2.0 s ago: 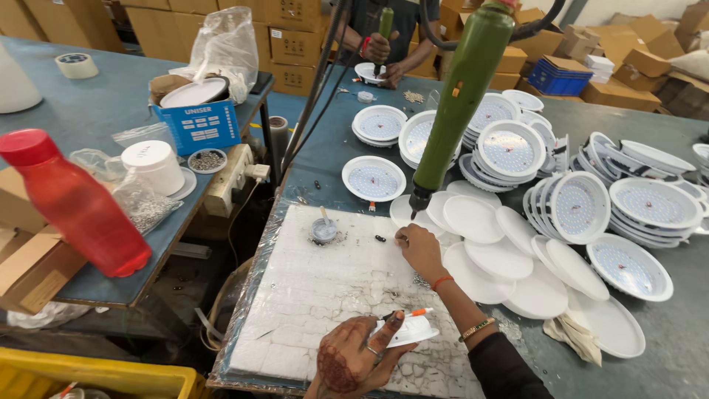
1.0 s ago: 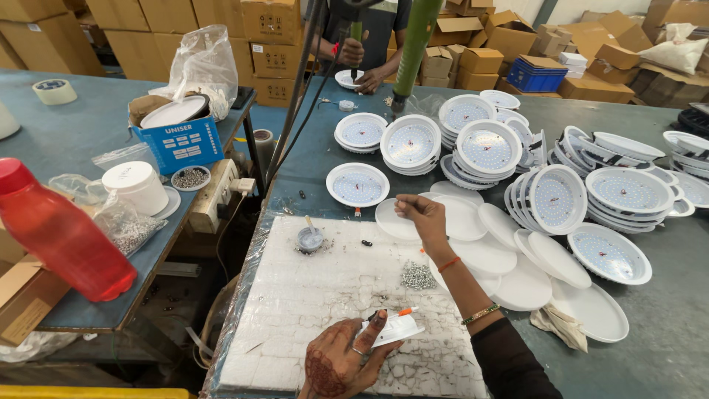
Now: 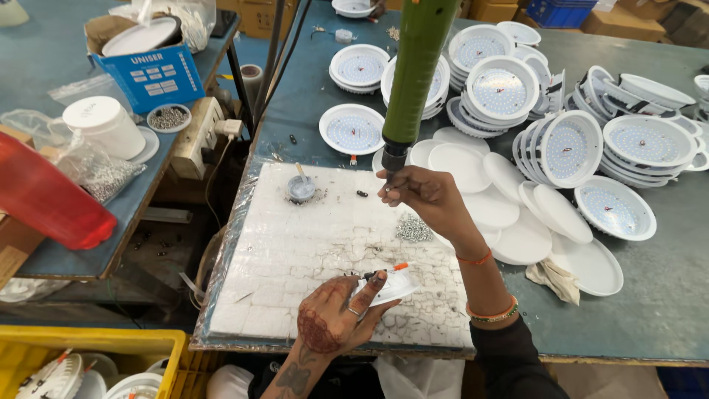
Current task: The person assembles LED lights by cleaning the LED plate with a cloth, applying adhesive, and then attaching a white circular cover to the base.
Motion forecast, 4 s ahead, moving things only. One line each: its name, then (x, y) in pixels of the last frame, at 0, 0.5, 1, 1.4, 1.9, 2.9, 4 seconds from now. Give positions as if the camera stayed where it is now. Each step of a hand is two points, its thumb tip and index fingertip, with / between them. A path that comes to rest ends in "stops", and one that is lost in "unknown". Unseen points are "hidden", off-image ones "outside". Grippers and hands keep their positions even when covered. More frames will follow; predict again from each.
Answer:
white round LED light with orange connector: (388, 287) (387, 286) (392, 285) (386, 288) (381, 295) (378, 293) (373, 292)
green hanging electric screwdriver: (418, 67) (443, 60) (418, 53) (465, 72) (554, 174) (569, 205) (563, 262)
small silver screw: (385, 190) (402, 175) (398, 182) (393, 189) (423, 278) (397, 296) hidden
left hand: (390, 305)/(380, 270) (389, 305)/(379, 270) (393, 300)/(383, 270) (394, 305)/(385, 272) (406, 313)/(393, 281) (404, 311)/(393, 277) (417, 303)/(408, 266)
right hand: (393, 195)/(386, 184) (409, 174)/(405, 162) (438, 57)/(414, 42) (512, 59)/(438, 85) (570, 178)/(480, 187) (652, 200)/(505, 218) (574, 258)/(511, 245)

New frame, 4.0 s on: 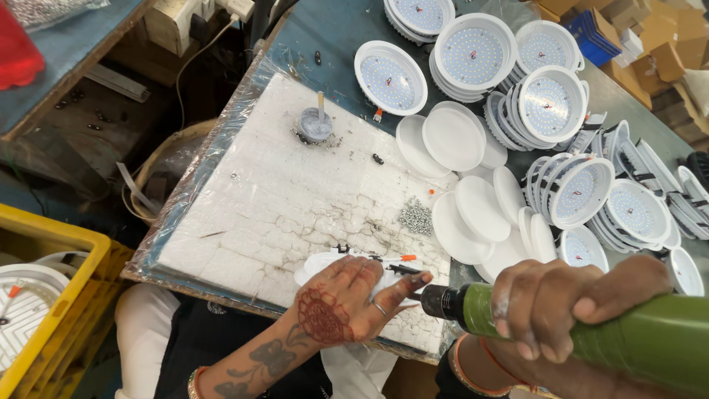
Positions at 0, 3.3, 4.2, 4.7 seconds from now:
white round LED light with orange connector: (371, 279) outside hidden hidden
green hanging electric screwdriver: (598, 330) hidden outside outside
left hand: (413, 306)/(425, 269) outside (270, 194)/(270, 187) (269, 192)/(275, 184)
right hand: (676, 365)/(588, 312) (468, 120)/(473, 100) (424, 139)/(426, 129) (387, 104)/(386, 94)

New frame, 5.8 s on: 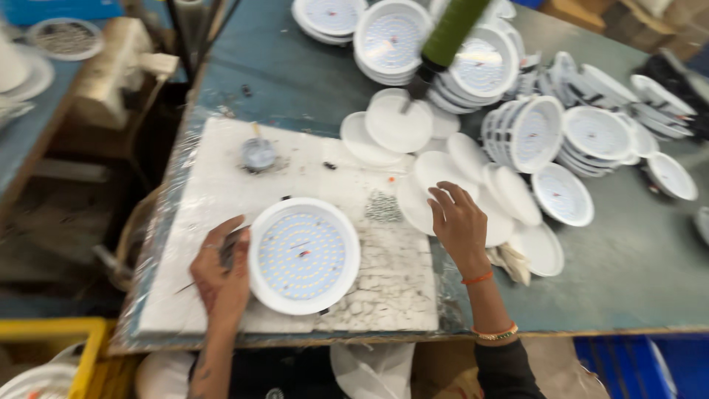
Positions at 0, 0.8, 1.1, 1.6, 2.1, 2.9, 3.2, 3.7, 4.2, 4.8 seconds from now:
white round LED base with black clips: (302, 255) (297, 259) (274, 272) (274, 272) (274, 272) (298, 264) (299, 261) (301, 259) (308, 264) (345, 293)
white circular cover: (441, 177) (467, 158) (407, 202) (314, 245) (342, 263) (311, 242) (310, 243) (312, 243) (320, 248) (355, 288)
left hand: (248, 232)/(241, 221) (252, 230)/(248, 221) (249, 232)/(242, 216) (266, 268)/(265, 230) (327, 303)/(293, 235) (313, 307)/(278, 217) (312, 308)/(295, 232) (314, 282)/(297, 233) (309, 266)/(272, 232) (355, 292)/(337, 259)
right hand: (431, 200)/(431, 192) (486, 188)/(483, 178) (451, 213)/(459, 211) (353, 248)/(351, 209) (409, 239)/(348, 229) (346, 284)/(344, 209) (344, 290)/(339, 216) (337, 290)/(338, 224) (349, 256)/(368, 223) (369, 297)/(394, 272)

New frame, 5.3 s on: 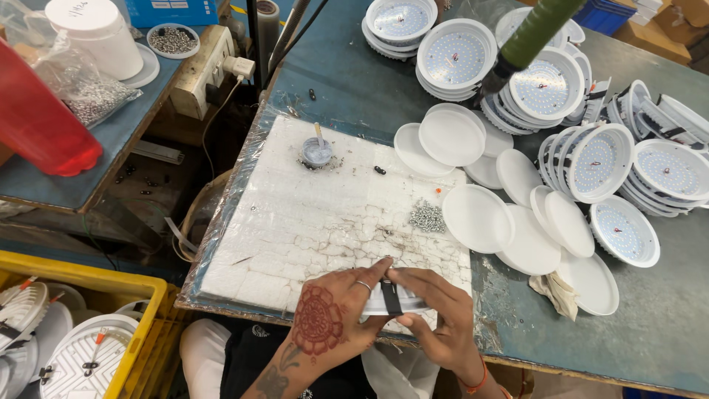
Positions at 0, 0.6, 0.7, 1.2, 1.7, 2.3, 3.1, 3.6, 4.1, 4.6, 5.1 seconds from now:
green hanging electric screwdriver: (537, 29) (537, 29) (537, 29) (537, 29) (537, 29) (537, 29) (537, 29) (537, 29) (510, 24) (448, 20) (475, 12)
white round LED base with black clips: (390, 299) (389, 285) (382, 284) (366, 289) (356, 290) (350, 296) (382, 306) (399, 305) (404, 299) (400, 305) (398, 305)
white circular cover: (394, 313) (398, 324) (397, 324) (391, 333) (394, 332) (392, 341) (404, 322) (406, 303) (404, 293) stops
small silver screw: hidden hidden hidden hidden hidden hidden hidden (450, 132) (441, 119) (383, 135) (403, 112)
left hand: (389, 314)/(387, 254) (385, 321)/(397, 278) (380, 317)/(392, 277) (379, 327)/(390, 290) (388, 333)/(390, 298) (380, 335)/(386, 313) (384, 330)/(391, 298) (387, 312)/(393, 278) (391, 304)/(387, 266) stops
right hand: (397, 316)/(397, 273) (409, 274)/(407, 292) (408, 274)/(403, 292) (404, 280)/(398, 294) (377, 344)/(388, 296) (378, 334)/(383, 294) (408, 229)/(405, 225) (456, 136)/(455, 128) (446, 122)/(447, 113) (389, 135)/(393, 121) (403, 118)/(411, 96)

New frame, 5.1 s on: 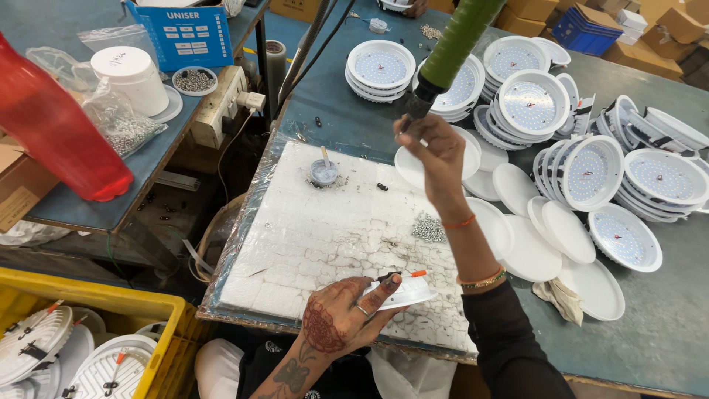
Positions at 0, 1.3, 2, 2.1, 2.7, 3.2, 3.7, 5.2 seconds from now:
green hanging electric screwdriver: (456, 44) (589, 244) (572, 273) (575, 281) (476, 18) stops
white round LED base with black clips: (399, 293) (394, 299) (394, 296) (393, 288) (349, 267) (379, 279) (392, 288) (368, 300)
white circular cover: (409, 301) (401, 311) (403, 306) (400, 298) (351, 270) (380, 291) (388, 300) (375, 317)
small silver screw: (400, 132) (402, 301) hidden hidden hidden hidden hidden hidden
left hand: (397, 312)/(396, 275) (403, 313)/(405, 281) (410, 312)/(410, 270) (409, 307)/(408, 264) (330, 263)/(263, 224) (386, 310)/(347, 249) (399, 310)/(390, 254) (378, 316)/(376, 275)
right hand: (401, 137)/(407, 118) outside/(557, 244) (691, 299)/(533, 262) (688, 314)/(530, 267) (402, 279)/(425, 239) (417, 295)/(416, 264) (404, 302)/(401, 262) (386, 271)/(385, 283)

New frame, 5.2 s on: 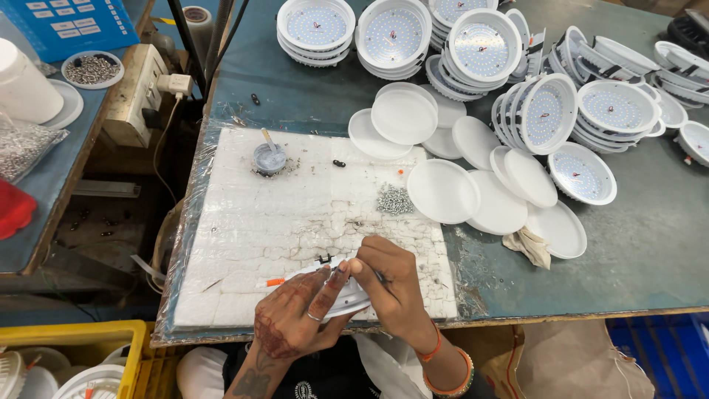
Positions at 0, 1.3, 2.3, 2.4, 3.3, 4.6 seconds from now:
green hanging electric screwdriver: outside outside outside outside (397, 13) outside
white round LED base with black clips: (338, 292) (356, 255) stops
white circular cover: (348, 308) (368, 260) stops
small silver screw: hidden (397, 205) (398, 152) (403, 147) (355, 156) hidden
left hand: (353, 303)/(342, 265) (364, 271)/(349, 229) (363, 267)/(351, 228) stops
right hand: (350, 260)/(353, 271) (402, 208)/(400, 204) (402, 155)/(398, 147) (406, 150)/(402, 141) (359, 164)/(357, 151) (432, 36)/outside

